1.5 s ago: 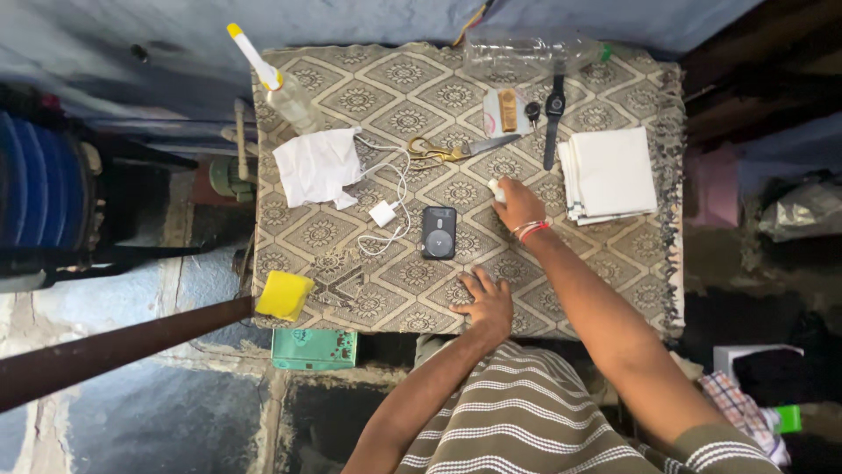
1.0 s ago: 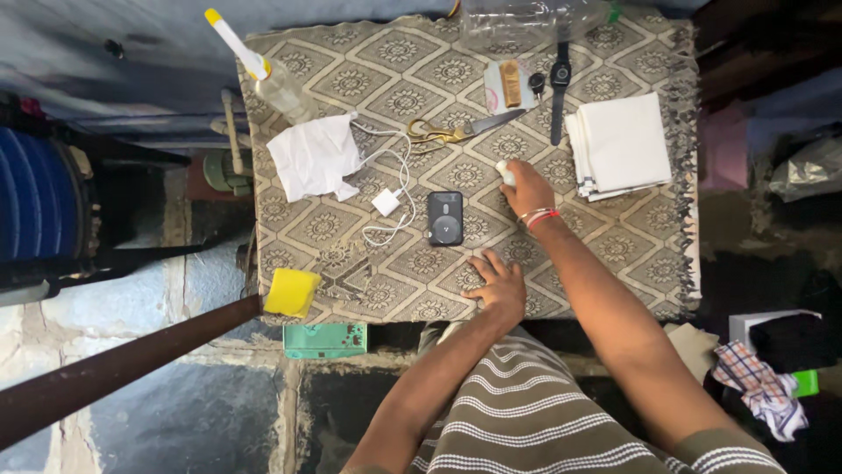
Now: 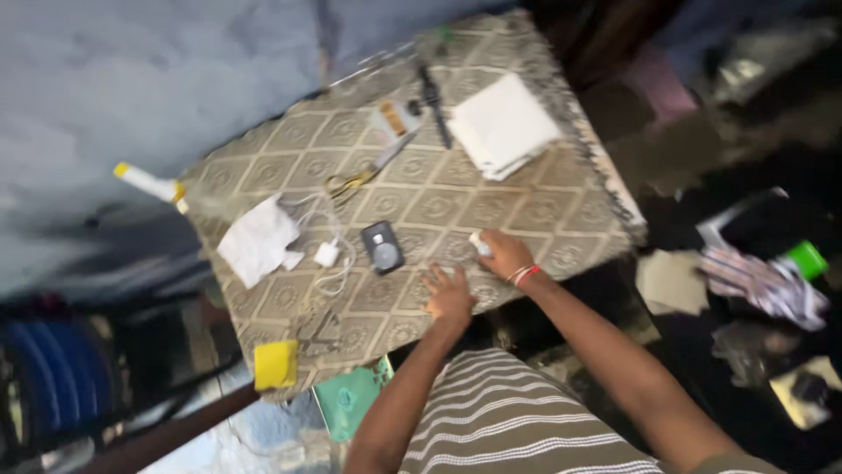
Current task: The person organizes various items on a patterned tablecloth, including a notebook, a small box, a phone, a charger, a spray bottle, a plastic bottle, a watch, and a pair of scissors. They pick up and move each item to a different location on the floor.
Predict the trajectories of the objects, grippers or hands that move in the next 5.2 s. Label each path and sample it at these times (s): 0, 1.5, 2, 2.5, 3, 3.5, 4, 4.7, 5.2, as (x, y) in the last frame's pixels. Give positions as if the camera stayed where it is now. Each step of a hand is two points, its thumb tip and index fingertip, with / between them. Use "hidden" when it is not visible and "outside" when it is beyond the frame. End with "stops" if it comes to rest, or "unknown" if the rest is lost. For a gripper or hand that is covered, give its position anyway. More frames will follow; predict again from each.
white light bulb: (480, 244) (794, 316) outside outside outside outside outside outside hidden
left hand: (477, 304)/(458, 267) (675, 308)/(671, 305) (712, 279)/(710, 284) (717, 269)/(713, 274) (731, 269)/(727, 274) (733, 264)/(731, 267) (725, 266)/(722, 268) (666, 253)/(665, 253) (521, 258)/(521, 256)
right hand: (479, 259)/(482, 239) (662, 321)/(668, 305) (742, 298)/(750, 289) (809, 273)/(815, 274) (771, 278)/(778, 278) (769, 287)/(768, 287) (813, 286)/(810, 289) (754, 238)/(752, 234) (600, 223)/(598, 217)

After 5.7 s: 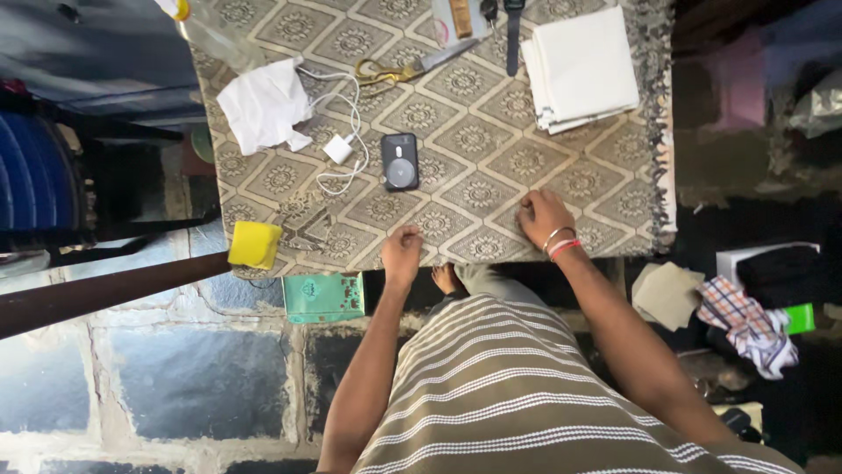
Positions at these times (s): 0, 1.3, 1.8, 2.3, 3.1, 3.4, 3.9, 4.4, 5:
black smartwatch: (514, 7) (514, 7) (514, 7) (514, 7) (508, 16) (508, 15) (509, 60) (503, 148) (495, 200)
left hand: (419, 237)/(416, 232) (414, 229)/(414, 233) (414, 232)/(415, 235) (414, 231)/(416, 234) (412, 231)/(414, 233) (411, 232)/(412, 235) (450, 212)/(452, 208) (478, 204)/(481, 204) (489, 211)/(488, 210)
right hand: (520, 214)/(527, 205) (515, 172)/(528, 195) (514, 174)/(528, 197) (516, 176)/(529, 198) (503, 89)/(505, 81) (507, 82)/(506, 80) (512, 129)/(504, 115) (499, 215)/(492, 202) (513, 243)/(508, 232)

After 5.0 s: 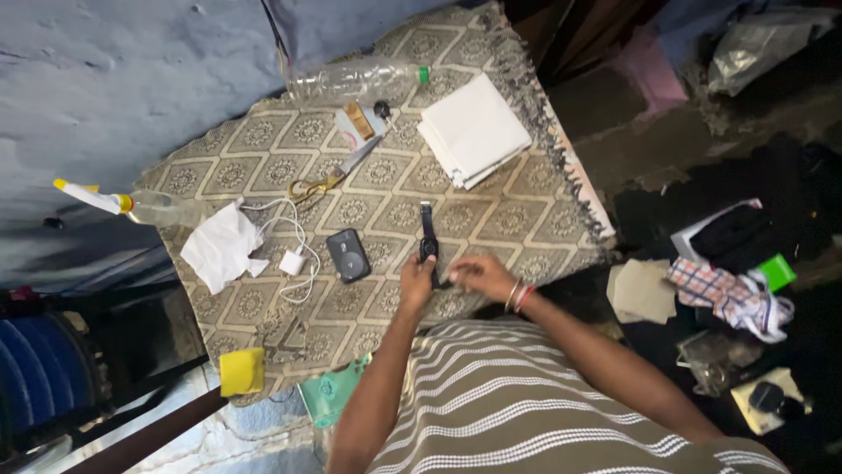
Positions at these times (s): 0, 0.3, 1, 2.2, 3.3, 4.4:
black smartwatch: (429, 248) (462, 273) (594, 337) (744, 368) (761, 329) (783, 345)
left hand: (432, 257)/(433, 256) (461, 285)/(460, 280) (582, 352)/(581, 341) (686, 380)/(689, 373) (635, 358)/(635, 359) (699, 390)/(699, 388)
right hand: (457, 280)/(452, 271) (484, 266)/(482, 274) (609, 325)/(608, 322) (759, 366)/(757, 367) (765, 333)/(763, 329) (813, 341)/(811, 339)

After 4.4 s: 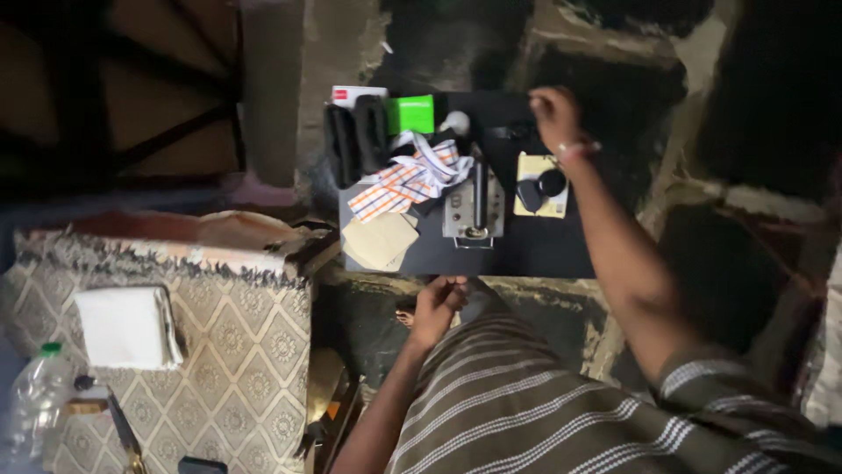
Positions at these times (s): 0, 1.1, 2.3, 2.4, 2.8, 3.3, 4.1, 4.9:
folded white cloth: (128, 328) (128, 328) (143, 303) (144, 295) (133, 325) outside outside (257, 417)
left hand: (461, 290)/(466, 282) (267, 448)/(269, 439) (206, 431)/(209, 421) (208, 430)/(211, 421) (216, 425)/(218, 416) (190, 471)/(197, 439) (204, 465)/(205, 442) (302, 366)/(312, 344)
right hand: (532, 101)/(535, 95) (296, 371)/(293, 363) (158, 275)/(150, 249) (164, 267)/(161, 243) (158, 294)/(147, 274) (136, 461)/(134, 429) outside/(187, 453) (321, 404)/(297, 387)

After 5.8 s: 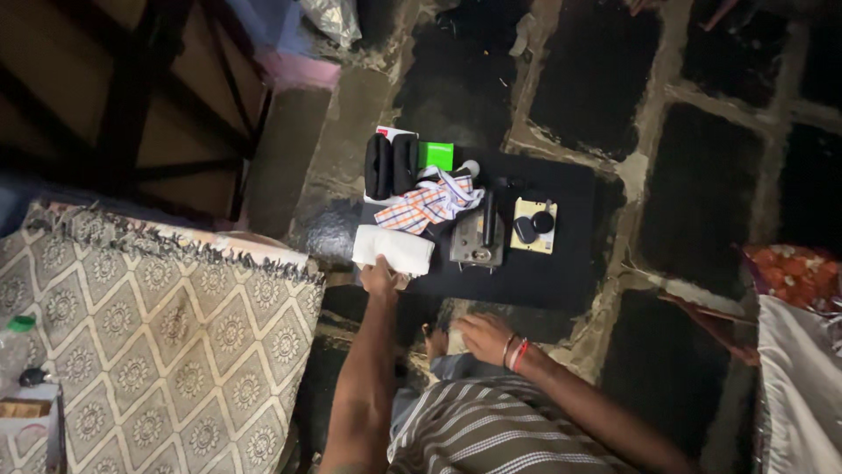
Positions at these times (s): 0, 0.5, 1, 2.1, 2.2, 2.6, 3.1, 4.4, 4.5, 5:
folded white cloth: (392, 249) (428, 229) stops
black power bank: (173, 445) (173, 445) (173, 445) (165, 448) (175, 431) (314, 336) (449, 276) (573, 219) (573, 218) (576, 209)
left hand: (382, 250)/(384, 253) (386, 272)/(386, 279) (282, 371)/(284, 368) (208, 412)/(177, 446) (212, 403)/(198, 422) (341, 343)/(301, 328) (453, 292)/(428, 267) (494, 282)/(495, 282) (500, 288)/(500, 286) (525, 280)/(529, 276)
right hand: (466, 338)/(455, 324) (437, 308)/(429, 298) (362, 346)/(354, 341) (331, 382)/(318, 378) (329, 376)/(317, 369) (343, 297)/(338, 302) (468, 250)/(459, 257) (578, 215)/(575, 212) (575, 213)/(572, 210) (579, 204)/(578, 200)

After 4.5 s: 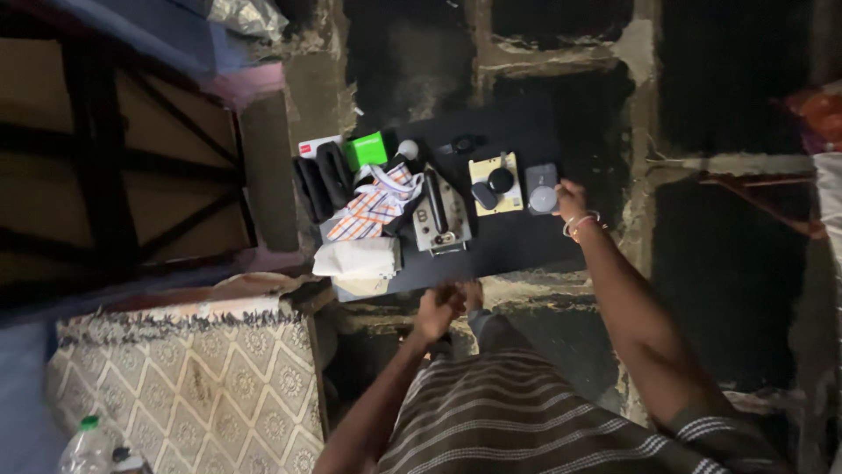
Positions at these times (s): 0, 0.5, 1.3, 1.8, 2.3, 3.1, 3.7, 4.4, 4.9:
clear plastic bottle with green cap: (88, 450) (88, 450) (88, 450) (88, 450) (88, 450) (88, 450) (85, 426) (82, 436) (164, 423)
left hand: (460, 294)/(463, 290) (476, 284)/(481, 279) (396, 315)/(397, 306) (287, 428)/(288, 415) outside (288, 453)/(296, 447) (282, 449)/(297, 443) (279, 450)/(292, 451) (310, 404)/(314, 400)
right hand: (552, 177)/(553, 171) (552, 166)/(553, 160) (454, 208)/(449, 207) (326, 369)/(323, 363) (299, 414)/(297, 408) (171, 346)/(178, 347) (149, 341)/(143, 326) (199, 338)/(197, 329) (319, 334)/(315, 325)

